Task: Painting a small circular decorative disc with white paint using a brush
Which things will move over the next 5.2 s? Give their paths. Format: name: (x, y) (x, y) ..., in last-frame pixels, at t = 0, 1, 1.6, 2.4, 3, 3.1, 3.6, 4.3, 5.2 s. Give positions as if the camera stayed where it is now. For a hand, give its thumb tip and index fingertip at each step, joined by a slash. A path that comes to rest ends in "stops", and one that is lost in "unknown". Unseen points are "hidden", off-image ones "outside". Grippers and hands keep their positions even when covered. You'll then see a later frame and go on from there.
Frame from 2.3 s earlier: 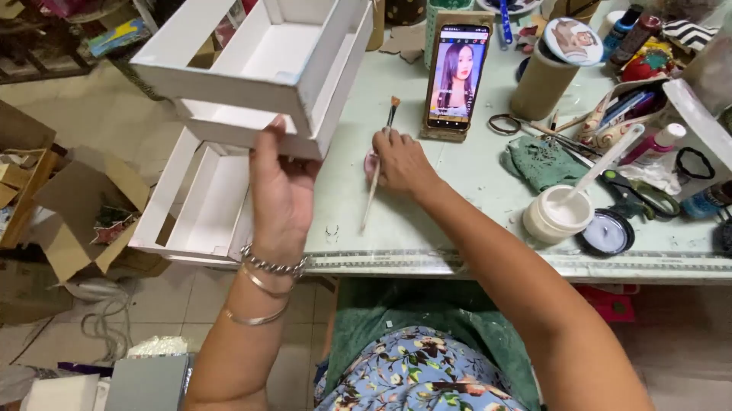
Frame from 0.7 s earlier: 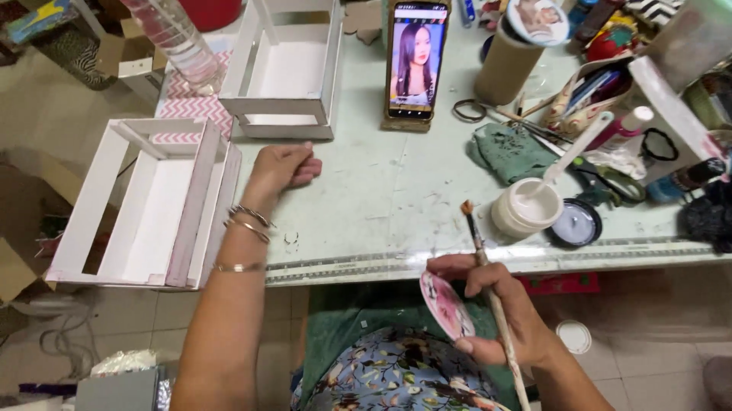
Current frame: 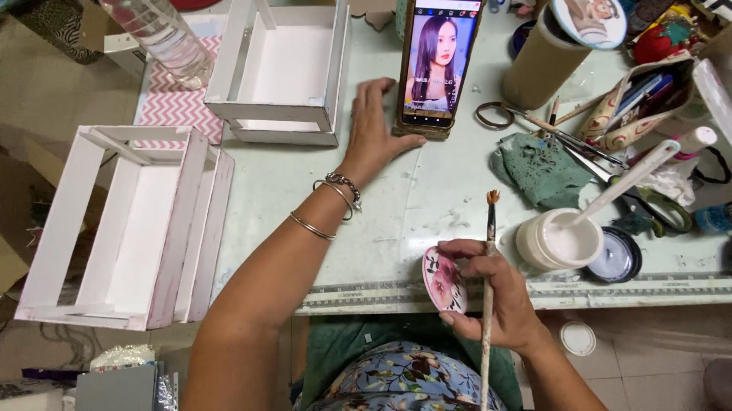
long paintbrush: (488, 303) (474, 328) (638, 349) (643, 298) (646, 287) (650, 280) (634, 274) (632, 256) (646, 257)
round pink floral disc: (444, 281) (424, 293) (394, 286) (400, 287) (402, 285) (402, 284) (402, 282) (393, 276) (398, 275)
smartphone on a wooden stand: (438, 66) (385, 131) stops
white plastic spoon: (620, 187) (620, 187) (620, 187) (632, 233) (632, 229) (629, 238) (613, 226) (617, 211) (635, 214)
left hand: (426, 139)/(392, 83) (351, 236)/(333, 195) (387, 307)/(392, 270) (380, 293)/(391, 280) (368, 289)/(391, 280) (368, 291)/(390, 280) (377, 290)/(393, 277) (385, 288)/(384, 267) (391, 291)/(391, 271)
right hand: (446, 316)/(465, 275) (400, 323)/(460, 319) (692, 292)/(660, 267) (627, 225)/(645, 219) (622, 219)/(635, 218) (618, 223)/(633, 226) (610, 210)/(623, 214) (607, 199)/(618, 200) (626, 204)/(631, 204)

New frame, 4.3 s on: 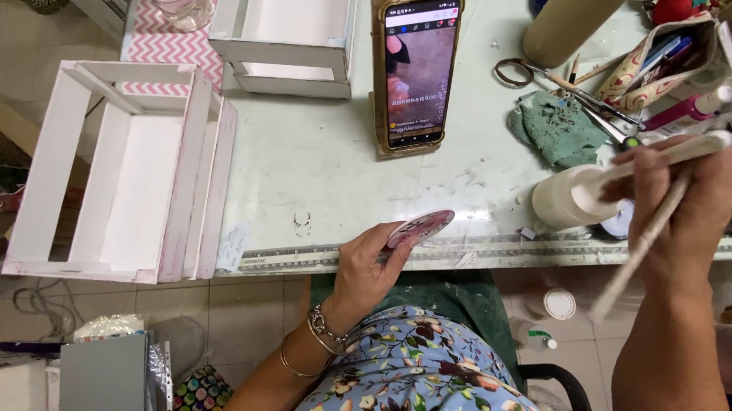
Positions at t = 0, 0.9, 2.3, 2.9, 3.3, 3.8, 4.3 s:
long paintbrush: (669, 205) (687, 205) (609, 217) (629, 214) (690, 247) (668, 218) (666, 233)
white plastic spoon: (658, 161) (679, 162) (600, 166) (573, 137) stops
white paint jar: (574, 198) (574, 198) (520, 201) stops
left hand: (410, 242)/(409, 222) (417, 246)/(415, 227) (410, 244)/(408, 232) (415, 242)/(412, 233) stops
right hand: (649, 149)/(658, 150) (674, 151)/(676, 153) (583, 159)/(598, 164) (624, 134)/(614, 120) (621, 223)/(625, 214) (560, 192)/(556, 194) (582, 197)/(579, 196)

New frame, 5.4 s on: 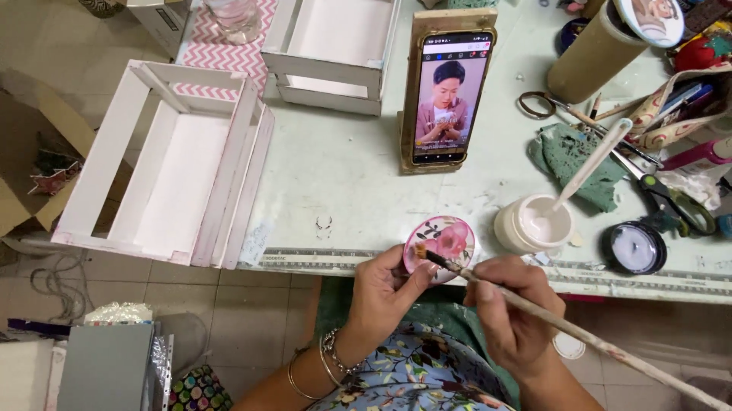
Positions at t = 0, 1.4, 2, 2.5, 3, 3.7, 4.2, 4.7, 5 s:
long paintbrush: (560, 324) (565, 317) (565, 343) (579, 332) (585, 316) (513, 337) (546, 338) (542, 342) (566, 331)
left hand: (432, 268)/(431, 267) (380, 236)/(441, 226) (356, 238)/(437, 227) (354, 238)/(436, 223) (352, 237)/(436, 224) (358, 240)/(435, 228) (356, 242)/(423, 222) (354, 241)/(431, 226) (354, 240)/(436, 222)
right hand: (483, 285)/(483, 275) (516, 288)/(520, 270) (485, 292)/(485, 290) (504, 288)/(502, 293) (516, 277)/(514, 274) (450, 297)/(445, 280) (494, 289)/(496, 285) (484, 286)/(485, 293) (497, 273)/(494, 264)

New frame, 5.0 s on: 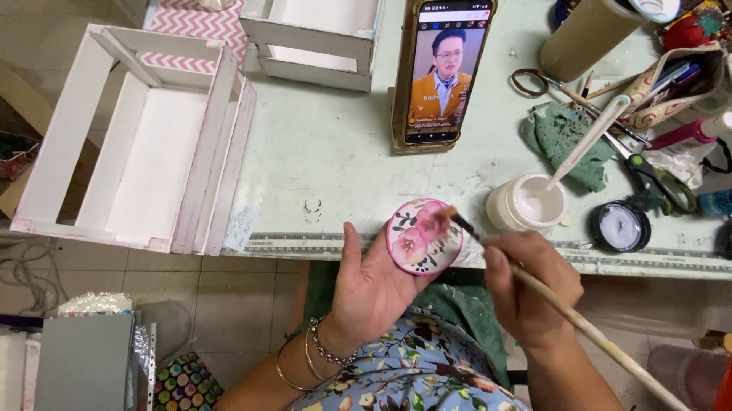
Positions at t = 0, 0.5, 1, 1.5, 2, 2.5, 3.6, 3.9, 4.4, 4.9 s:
long paintbrush: (563, 308) (535, 311) (542, 335) (582, 334) (594, 312) (607, 301) (597, 309) (547, 352) (588, 302) (502, 344)
round pink floral disc: (424, 236) (424, 236) (415, 235) (416, 241) (419, 246) (422, 249) (416, 261) (419, 258) (403, 252) (402, 233)
left hand: (346, 222)/(431, 202) (343, 225)/(425, 216) (331, 227)/(416, 204) (330, 224)/(416, 211) (355, 225)/(427, 220) (407, 260)/(420, 228) (427, 278)/(415, 256) (421, 286)/(416, 254) (410, 261)/(409, 240) (402, 230)/(408, 222)
right hand: (494, 253)/(491, 243) (452, 269)/(449, 258) (481, 298)/(474, 293) (516, 301)/(505, 298) (534, 281)/(524, 279) (590, 284)/(586, 268) (547, 277)/(536, 275) (503, 328)/(490, 326) (535, 273)/(522, 275) (466, 319)/(468, 313)

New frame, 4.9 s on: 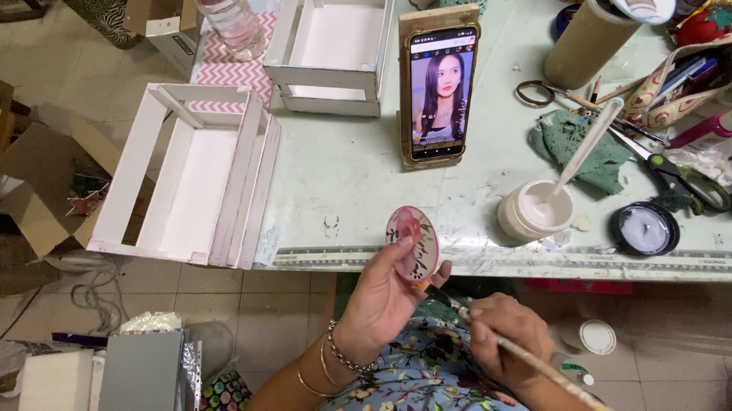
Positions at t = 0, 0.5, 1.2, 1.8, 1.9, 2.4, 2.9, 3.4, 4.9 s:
long paintbrush: (515, 349) (535, 342) (612, 331) (610, 330) (582, 305) (541, 288) (541, 296) (550, 294) (642, 273)
round pink floral disc: (412, 243) (406, 243) (432, 252) (443, 246) (441, 249) (462, 250) (459, 249) (445, 254) (443, 261)
left hand: (411, 240)/(418, 233) (410, 250)/(403, 240) (437, 262)/(432, 242) (449, 259)/(443, 238) (447, 259)/(449, 244) (439, 249)/(455, 226) (421, 257)/(450, 237) (413, 270)/(443, 238) (420, 282)/(459, 236)
right hand: (477, 325)/(480, 320) (521, 329)/(516, 316) (538, 272)/(538, 272) (555, 282)/(549, 276) (557, 281)/(559, 256) (504, 247)/(533, 238) (511, 247)/(531, 241) (530, 258)/(519, 228) (573, 256)/(566, 256)

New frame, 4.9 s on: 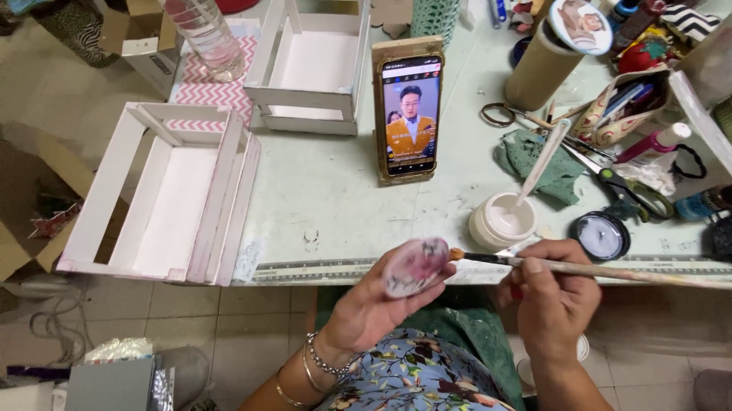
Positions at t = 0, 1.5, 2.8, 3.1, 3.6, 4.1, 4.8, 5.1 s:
long paintbrush: (589, 271) (444, 350) (544, 324) (530, 330) (496, 338) (516, 337) (507, 360) (514, 341)
round pink floral disc: (415, 267) (398, 247) (424, 278) (428, 277) (427, 270) (423, 269) (417, 265) (414, 265)
left hand: (395, 287)/(430, 244) (311, 257)/(404, 224) (350, 254)/(439, 260) (356, 252)/(443, 253) (353, 251)/(441, 254) (350, 249)/(430, 246) (344, 247)/(424, 243) (341, 247)/(418, 238)
right hand: (531, 258)/(526, 259) (426, 367)/(437, 342) (503, 285)/(508, 283) (475, 288)/(476, 282) (444, 302)/(439, 294) (470, 297)/(466, 293) (475, 332)/(472, 329) (481, 302)/(485, 297)

